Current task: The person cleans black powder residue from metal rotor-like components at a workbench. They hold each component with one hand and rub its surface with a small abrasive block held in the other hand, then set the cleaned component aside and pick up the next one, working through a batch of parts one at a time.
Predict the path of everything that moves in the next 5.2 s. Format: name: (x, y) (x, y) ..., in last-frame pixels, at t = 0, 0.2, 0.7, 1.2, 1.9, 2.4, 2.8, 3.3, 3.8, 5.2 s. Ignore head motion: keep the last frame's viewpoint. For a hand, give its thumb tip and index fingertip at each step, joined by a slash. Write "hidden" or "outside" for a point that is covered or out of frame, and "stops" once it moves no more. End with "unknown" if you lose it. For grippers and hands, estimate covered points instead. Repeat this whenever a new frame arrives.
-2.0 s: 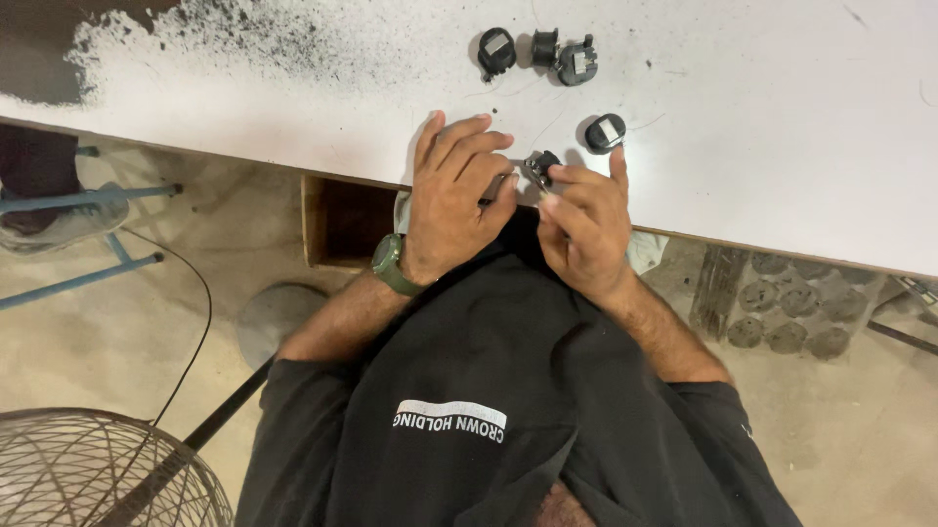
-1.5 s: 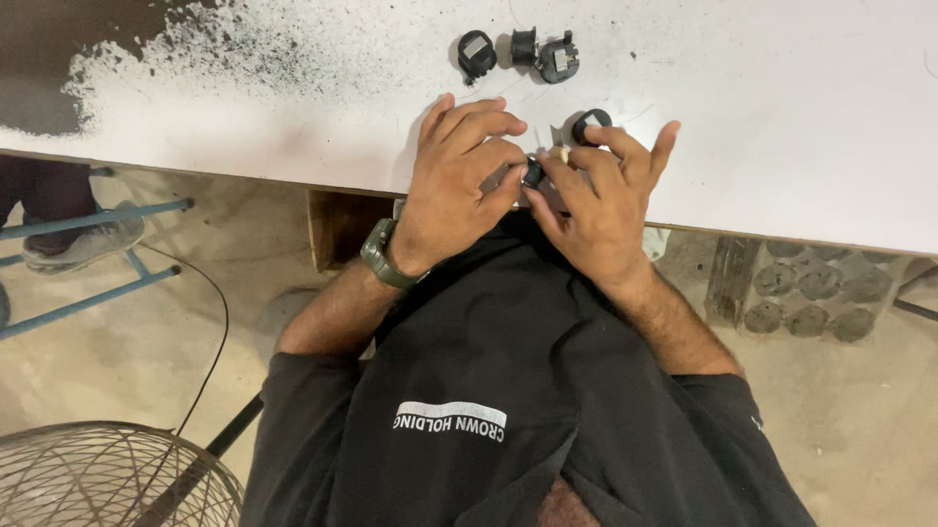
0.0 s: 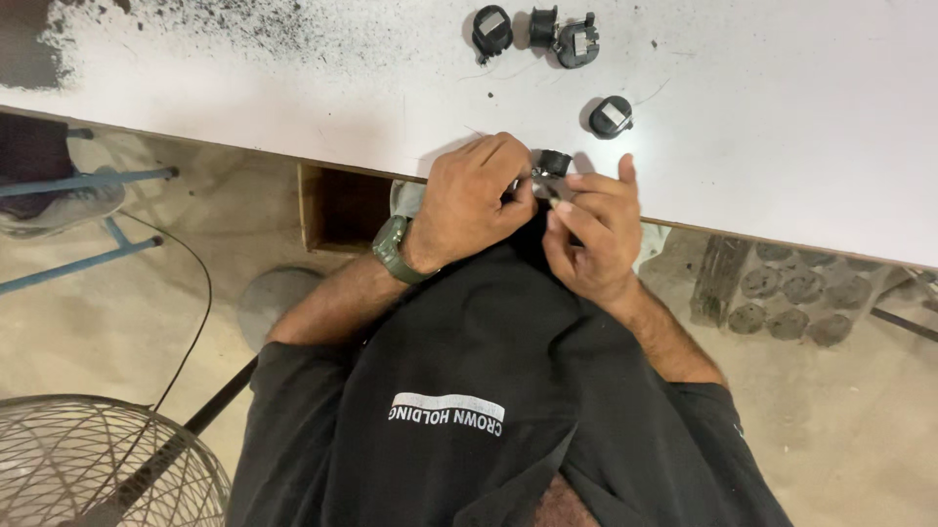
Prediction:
black spool-shaped component: (550, 164) (544, 165) (577, 169) (754, 104) stops
black spool-shaped component: (610, 117) (610, 117) (610, 117) (585, 129) (544, 155) (554, 159) (549, 157) (553, 156) (551, 159) (544, 155)
small scraper blade with taped handle: (551, 193) (560, 213) (574, 205) (693, 168) (578, 133) (584, 143) (585, 143) (566, 204) (564, 205) (581, 185)
left hand: (525, 180)/(517, 172) (526, 182)/(518, 174) (547, 186)/(544, 174) (596, 143)/(605, 104) (511, 177)/(546, 133) (521, 173)/(533, 147) (530, 183)/(526, 159) (526, 175)/(527, 159) (528, 183)/(532, 169) (516, 164)/(517, 146)
right hand: (556, 204)/(562, 202) (552, 201)/(558, 201) (573, 200)/(575, 198) (684, 188)/(679, 173) (544, 177)/(569, 148) (541, 176)/(578, 164) (546, 183)/(579, 169) (553, 199)/(566, 189) (552, 192)/(560, 185) (579, 190)/(576, 188)

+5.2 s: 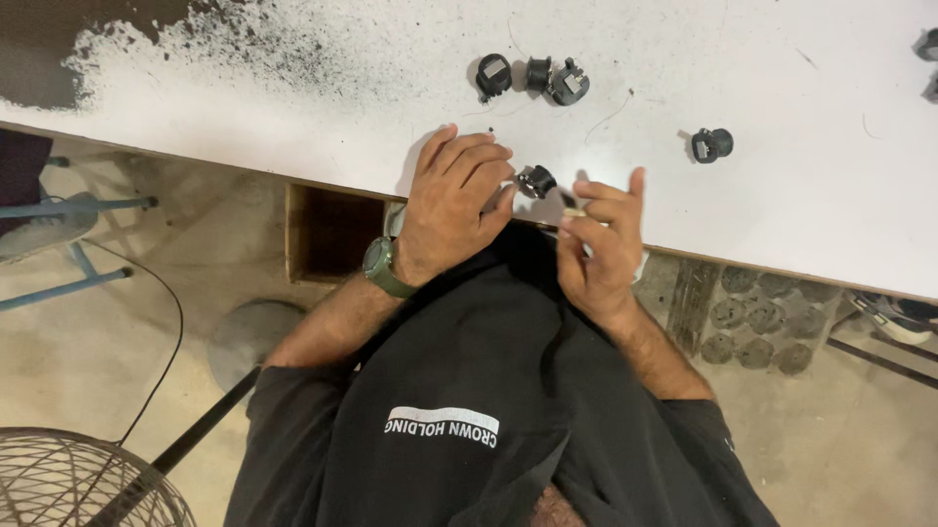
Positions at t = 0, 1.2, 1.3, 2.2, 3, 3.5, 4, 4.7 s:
black spool-shaped component: (536, 181) (533, 191) (535, 192) (536, 189) (713, 147) stops
black spool-shaped component: (569, 83) (569, 83) (569, 83) (569, 83) (569, 83) (546, 170) (543, 194) (544, 194)
black spool-shaped component: (538, 73) (538, 73) (538, 73) (538, 73) (522, 95) (513, 108) (510, 133) (510, 133)
small scraper blade with taped handle: (570, 209) (560, 174) (562, 174) (549, 229) (626, 192) (599, 160) (575, 182) (557, 235)
left hand: (511, 190)/(513, 174) (512, 191)/(513, 182) (506, 191)/(507, 183) (510, 202)/(505, 194) (560, 91)/(582, 22) (522, 176)/(544, 160) (521, 212)/(528, 200) (526, 207)/(527, 201)
right hand: (567, 214)/(566, 211) (533, 214)/(549, 190) (534, 214)/(551, 188) (538, 218)/(546, 214) (625, 191)/(636, 181) (559, 202)/(579, 171) (540, 215)/(565, 197) (548, 223)/(555, 220)

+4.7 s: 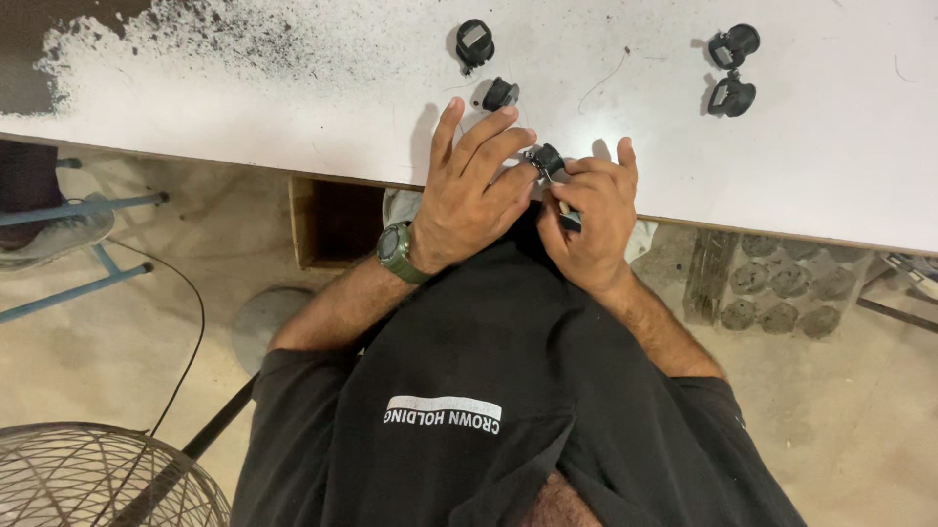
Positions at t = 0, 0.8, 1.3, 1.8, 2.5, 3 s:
small scraper blade with taped handle: (561, 205) (561, 204) (561, 205) (559, 212) (557, 179) (586, 131)
left hand: (527, 176)/(526, 170) (527, 182)/(529, 176) (531, 178)/(530, 174) (523, 170)/(518, 173) (517, 168)/(529, 143) (528, 176)/(550, 144)
right hand: (551, 193)/(558, 190) (551, 192)/(557, 188) (549, 192)/(557, 187) (552, 197)/(559, 201) (561, 186)/(551, 182) (550, 180)/(563, 141)

